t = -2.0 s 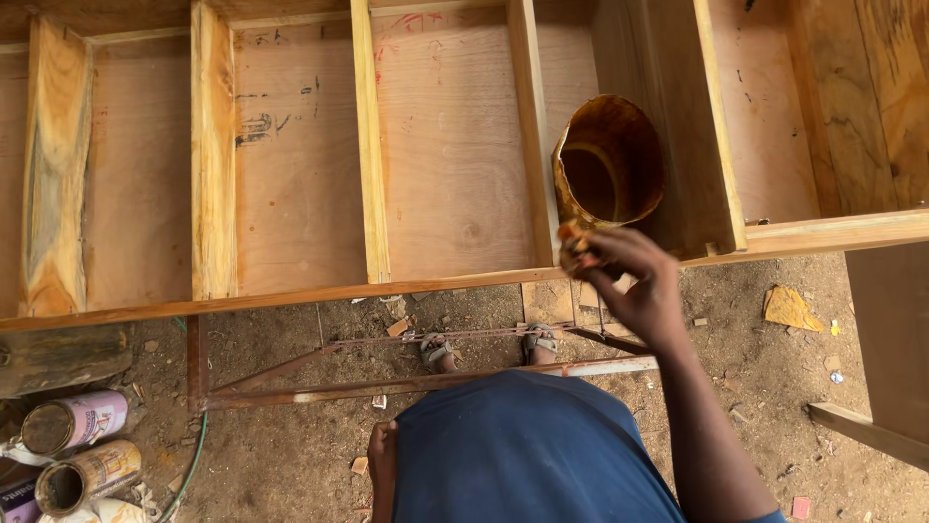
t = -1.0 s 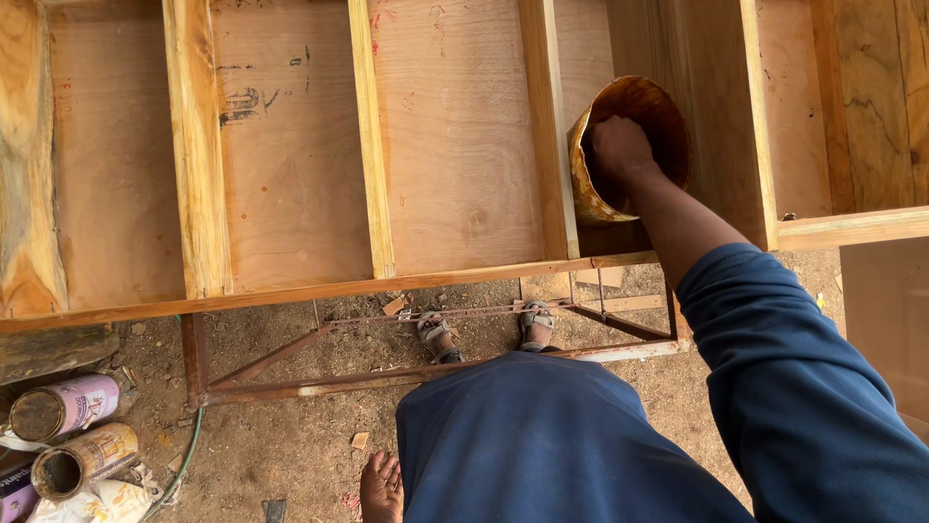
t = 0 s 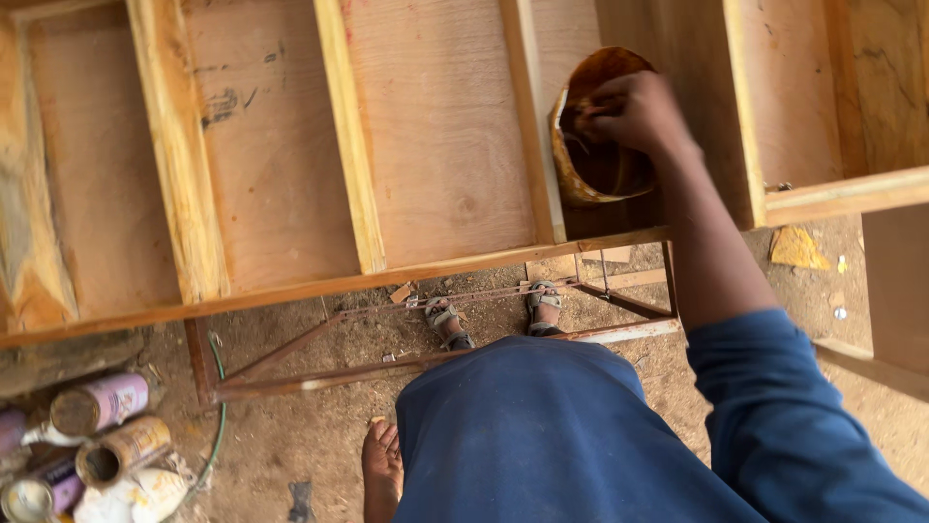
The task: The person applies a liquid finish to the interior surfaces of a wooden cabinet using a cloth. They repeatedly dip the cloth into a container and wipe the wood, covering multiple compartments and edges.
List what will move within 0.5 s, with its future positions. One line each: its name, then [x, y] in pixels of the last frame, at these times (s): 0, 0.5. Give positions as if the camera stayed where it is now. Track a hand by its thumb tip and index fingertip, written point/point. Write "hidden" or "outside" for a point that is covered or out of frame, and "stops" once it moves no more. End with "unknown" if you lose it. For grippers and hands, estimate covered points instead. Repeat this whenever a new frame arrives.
stain-soaked cloth: [586, 118] [622, 110]
right hand: [583, 124]/[587, 93] [637, 124]/[629, 97]

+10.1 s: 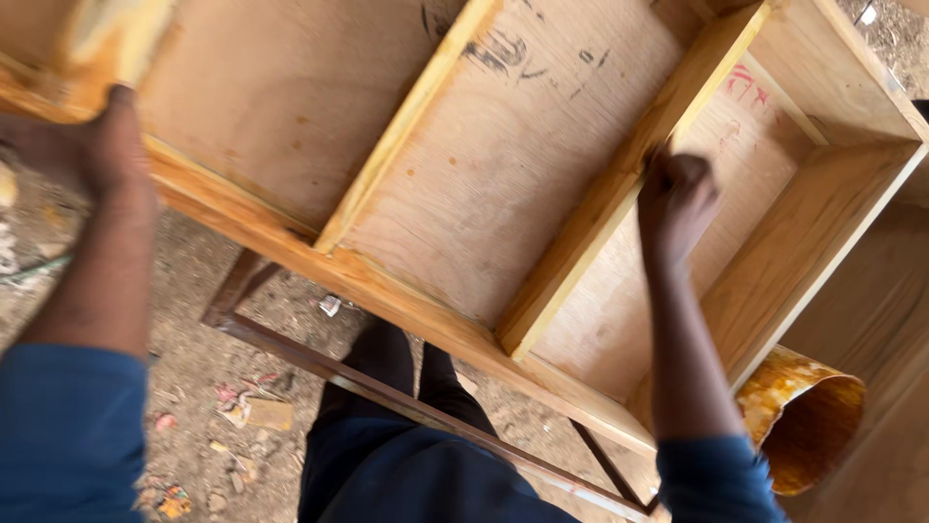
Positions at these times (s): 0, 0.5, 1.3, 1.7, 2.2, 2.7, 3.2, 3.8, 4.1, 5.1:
stain-soaked cloth: [652, 160] [580, 335] [631, 478] [638, 457] [638, 440] [653, 436] [635, 417] [626, 401] stops
left hand: [117, 94]/[5, 102] [134, 60]/outside [140, 45]/outside [368, 138]/[285, 63] [414, 207]/[386, 178] [412, 208]/[399, 200] stops
right hand: [656, 142]/[657, 166] [588, 336]/[583, 319] [659, 507]/[648, 462] [611, 461]/[649, 444] [622, 452]/[646, 430] [639, 444]/[651, 431] [622, 434]/[635, 408] [619, 422]/[627, 391] [618, 425]/[628, 393] [624, 420]/[625, 397]

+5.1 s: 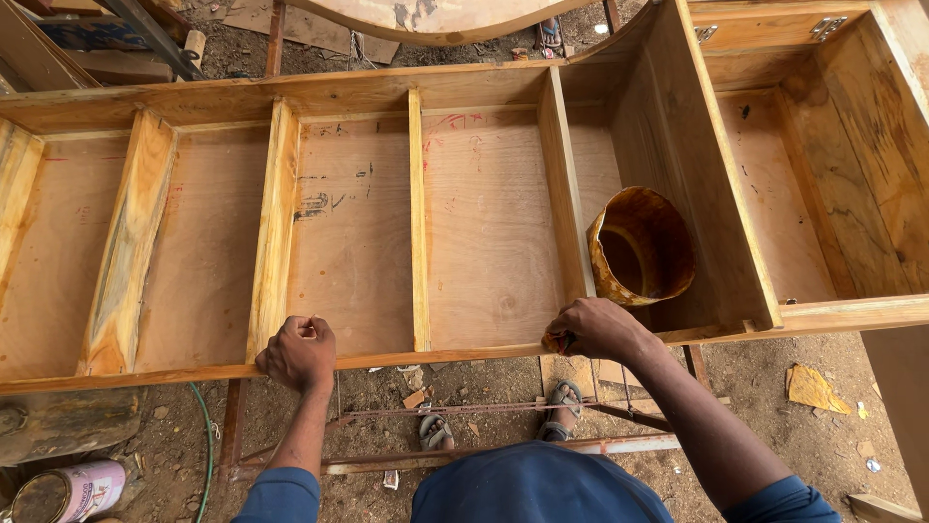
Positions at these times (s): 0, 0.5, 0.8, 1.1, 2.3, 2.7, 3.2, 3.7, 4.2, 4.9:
stain-soaked cloth: [556, 340] [575, 319] [644, 247] [622, 245] hidden [614, 243] [654, 234] [661, 245] [659, 259] [665, 255]
left hand: [313, 322]/[309, 329] [312, 325]/[309, 330] [311, 327]/[308, 331] [311, 327]/[308, 332] [307, 331]/[303, 336] [310, 328]/[307, 334] [311, 326]/[307, 332] [314, 325]/[308, 331] [446, 295]/[440, 287] [596, 251]/[587, 232]
right hand: [565, 352]/[552, 335] [581, 331]/[571, 305] [644, 261]/[642, 234] [629, 252]/[628, 240] [613, 250]/[611, 254] [617, 253]/[618, 240] [657, 245]/[657, 224] [661, 255]/[672, 232] [656, 267]/[671, 250] [662, 265]/[676, 248]

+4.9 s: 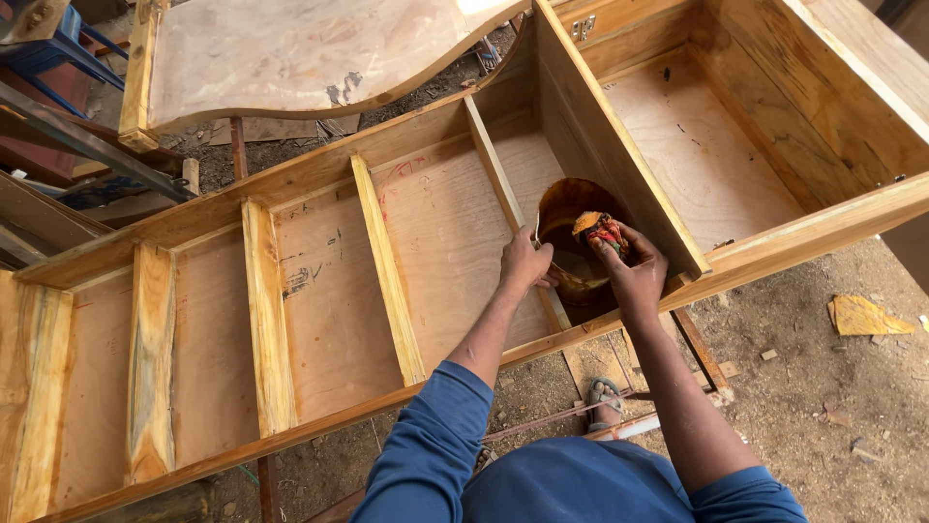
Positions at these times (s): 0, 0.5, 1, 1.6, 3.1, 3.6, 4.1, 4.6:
stain-soaked cloth: [601, 232] [607, 218] [489, 260] [456, 290] [467, 289] [477, 288] stops
amber-stained finish container: [581, 237] [582, 219] [463, 260] [441, 303] stops
left hand: [547, 247]/[537, 231] [544, 242]/[534, 231] [442, 293]/[430, 285] [425, 329]/[415, 326] [348, 360]/[341, 369] [354, 358]/[348, 366] stops
right hand: [600, 243]/[610, 223] [606, 233]/[620, 206] [491, 275]/[499, 245] [457, 298]/[460, 274] [462, 306]/[466, 275] [471, 302]/[478, 278] [475, 289]/[480, 275] [475, 298]/[474, 275]

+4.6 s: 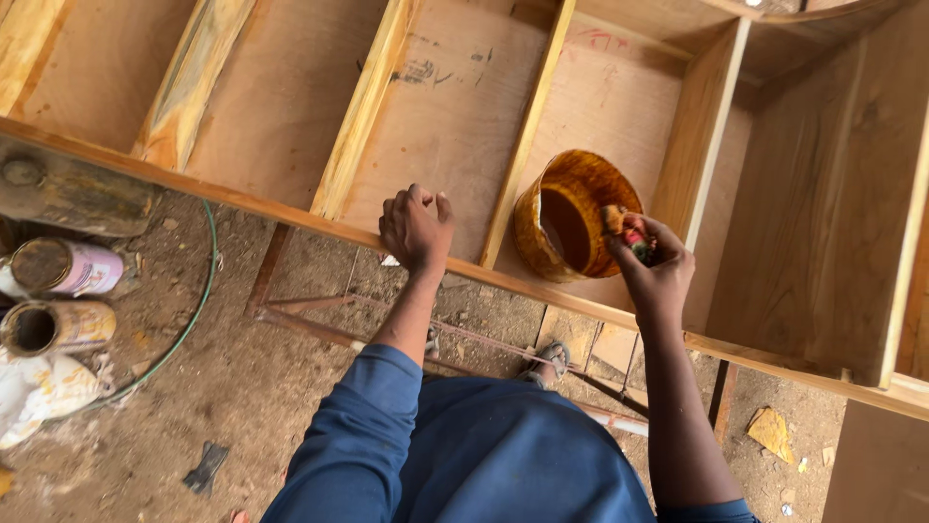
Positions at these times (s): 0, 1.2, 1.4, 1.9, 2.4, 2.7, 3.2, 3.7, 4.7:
stain-soaked cloth: [626, 230] [576, 243] [571, 240] [570, 242] [577, 244] [581, 245] stops
right hand: [612, 240]/[627, 219] [563, 262]/[552, 240] [566, 262]/[548, 234] [568, 261]/[552, 230] [574, 262]/[558, 233] stops

